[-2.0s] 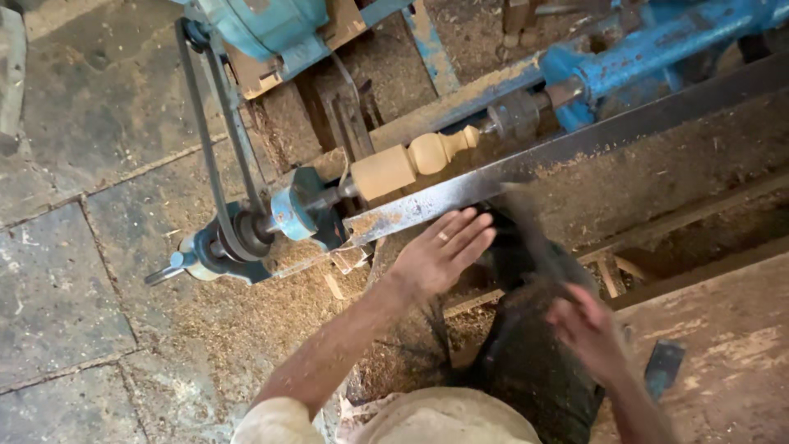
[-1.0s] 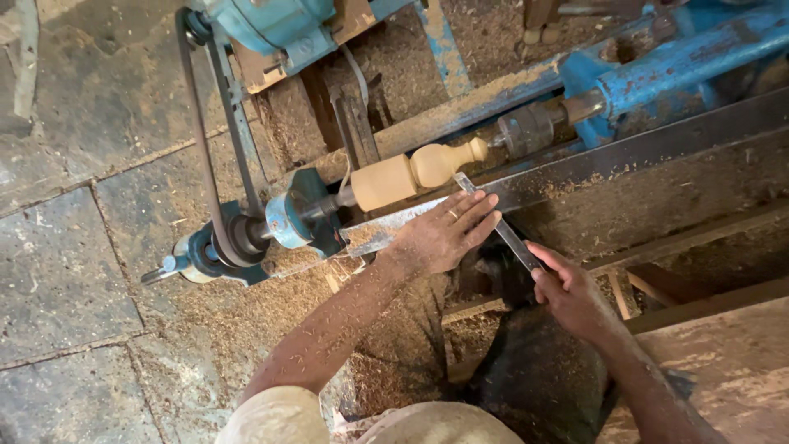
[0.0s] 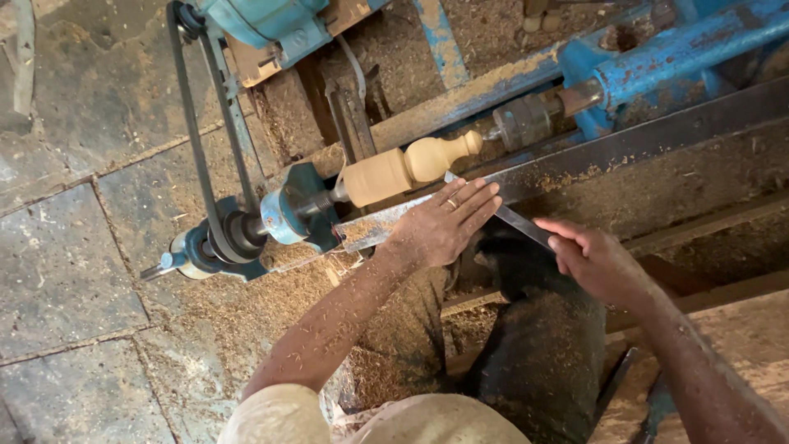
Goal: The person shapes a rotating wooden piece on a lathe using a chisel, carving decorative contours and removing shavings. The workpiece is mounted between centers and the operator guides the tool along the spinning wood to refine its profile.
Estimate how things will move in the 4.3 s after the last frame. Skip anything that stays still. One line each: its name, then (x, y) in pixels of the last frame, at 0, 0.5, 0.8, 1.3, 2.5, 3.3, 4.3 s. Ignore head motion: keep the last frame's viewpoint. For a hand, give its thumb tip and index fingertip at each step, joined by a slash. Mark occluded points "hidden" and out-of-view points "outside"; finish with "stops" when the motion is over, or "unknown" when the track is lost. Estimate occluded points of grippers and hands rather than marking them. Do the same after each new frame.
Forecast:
long flat steel chisel: (523, 224) (522, 226) (524, 227) (526, 230) (502, 247) (484, 258) (461, 268)
left hand: (474, 232)/(496, 197) (470, 232)/(495, 195) (468, 226)/(493, 193) (469, 233)/(493, 194) (477, 233)/(484, 200) (467, 232)/(474, 199) (452, 240)/(465, 210)
right hand: (553, 244)/(540, 222) (550, 244)/(537, 224) (548, 243)/(534, 223) (549, 246)/(534, 224) (521, 268)/(518, 240) (494, 277)/(495, 252) (463, 288)/(467, 264)

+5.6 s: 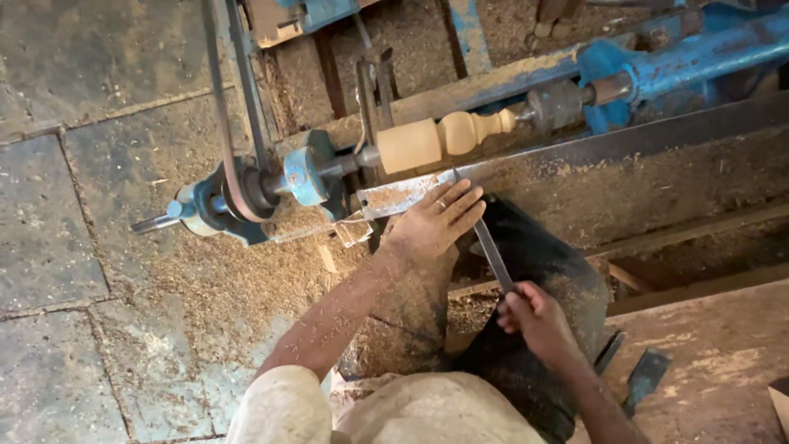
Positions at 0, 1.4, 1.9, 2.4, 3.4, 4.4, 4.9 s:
long flat steel chisel: (492, 253) (481, 234) (482, 240) (545, 242) (677, 406) stops
dark flat steel chisel: (607, 355) (607, 355) (607, 355) (607, 355) (607, 355) (491, 265) (486, 242)
left hand: (452, 233)/(482, 202) (456, 211)/(468, 179) (461, 207)/(471, 177) (534, 266)/(524, 254) (455, 286)/(462, 272) (455, 236)/(497, 216) (443, 214)/(472, 189)
right hand: (510, 295)/(503, 293) (498, 271)/(496, 241) (494, 272)/(493, 242) (535, 302)/(560, 274) (562, 405)/(585, 406) (500, 305)/(493, 294) (499, 282)/(498, 252)

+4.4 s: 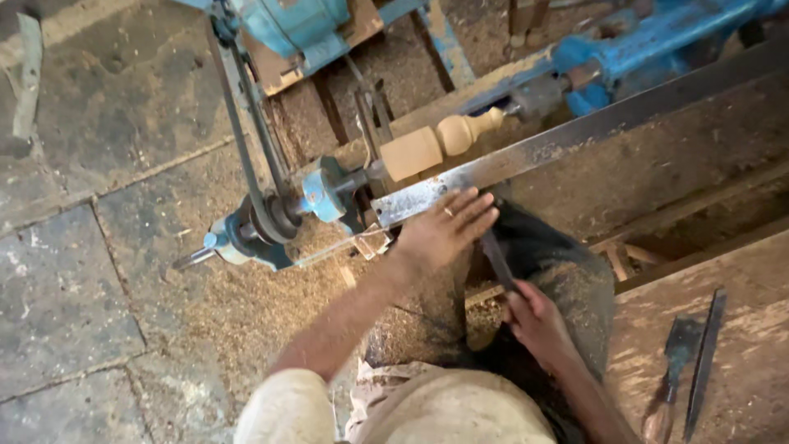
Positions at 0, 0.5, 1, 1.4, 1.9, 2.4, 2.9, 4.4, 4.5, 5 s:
dark flat steel chisel: (496, 257) (487, 238) (472, 246) (464, 249) (461, 246) (485, 235) (469, 249) (472, 252) (472, 252) (483, 245)
left hand: (458, 237)/(492, 209) (443, 219)/(464, 189) stops
right hand: (514, 297)/(506, 290) (507, 274)/(502, 247) (487, 287)/(488, 261) (472, 289)/(475, 263) (467, 288)/(471, 262) (507, 274)/(499, 246) (480, 286)/(481, 259) (480, 300)/(481, 266) (480, 300)/(481, 264) (501, 293)/(499, 259)

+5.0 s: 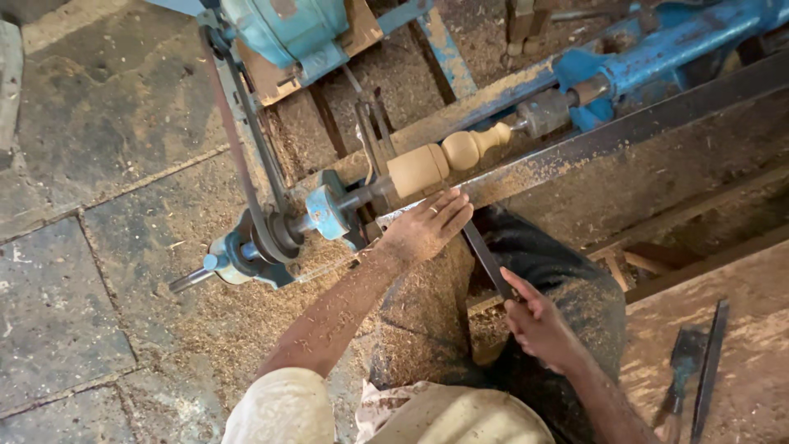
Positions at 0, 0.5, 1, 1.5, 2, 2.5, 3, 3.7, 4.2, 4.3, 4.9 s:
dark flat steel chisel: (486, 257) (479, 259) (467, 267) (488, 258) (477, 263) (466, 269) (488, 253) (480, 258) (460, 271) (455, 270) (444, 278)
right hand: (508, 309)/(504, 273) (498, 309)/(497, 276) (475, 312)/(478, 280) (515, 302)/(511, 265) (495, 307)/(496, 275) (472, 314)/(476, 281) (515, 299)/(508, 262) (501, 303)/(499, 269) (465, 309)/(469, 278) (455, 314)/(462, 282) (438, 321)/(455, 289)

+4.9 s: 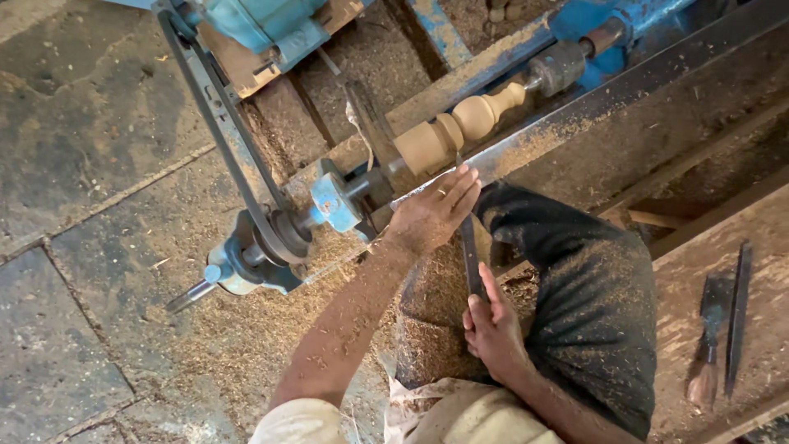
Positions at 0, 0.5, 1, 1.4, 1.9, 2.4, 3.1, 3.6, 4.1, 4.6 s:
dark flat steel chisel: (471, 257) (474, 252) (474, 250) (482, 250) (504, 238) (510, 227) (503, 253) (523, 221) (508, 231) (647, 241)
left hand: (459, 212)/(474, 183) (458, 211)/(473, 182) (460, 204)/(477, 177) (461, 205)/(476, 177) (455, 206)/(477, 174) (458, 205)/(477, 171) (484, 230)/(496, 207) (535, 259)/(529, 260) (462, 210)/(474, 178) (568, 238)/(574, 227)
right hand: (470, 302)/(481, 267) (475, 301)/(485, 266) (476, 299)/(486, 262) (485, 297)/(493, 259) (525, 283)/(519, 243) (538, 269)/(527, 232) (519, 286)/(515, 250) (556, 278)/(547, 257) (535, 267)/(522, 235) (617, 262)/(613, 232)

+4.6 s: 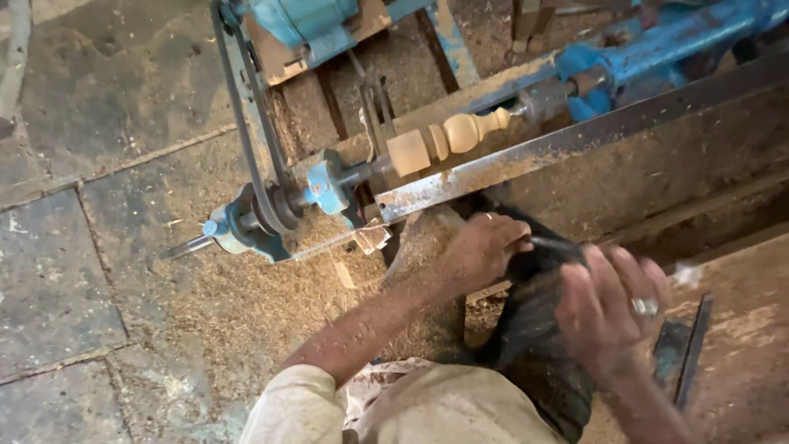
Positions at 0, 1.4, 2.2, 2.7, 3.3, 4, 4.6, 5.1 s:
dark flat steel chisel: (586, 255) (478, 236) (475, 237) (483, 228) (461, 242) (481, 235) (461, 240) (474, 235)
left hand: (522, 247)/(530, 238) (443, 207)/(455, 180) stops
right hand: (553, 269)/(550, 239) (499, 277)/(494, 245) (495, 277)/(491, 244) (506, 266)/(498, 235) (467, 279)/(470, 250) (499, 272)/(493, 239) (465, 278)/(470, 249) (485, 271)/(483, 239)

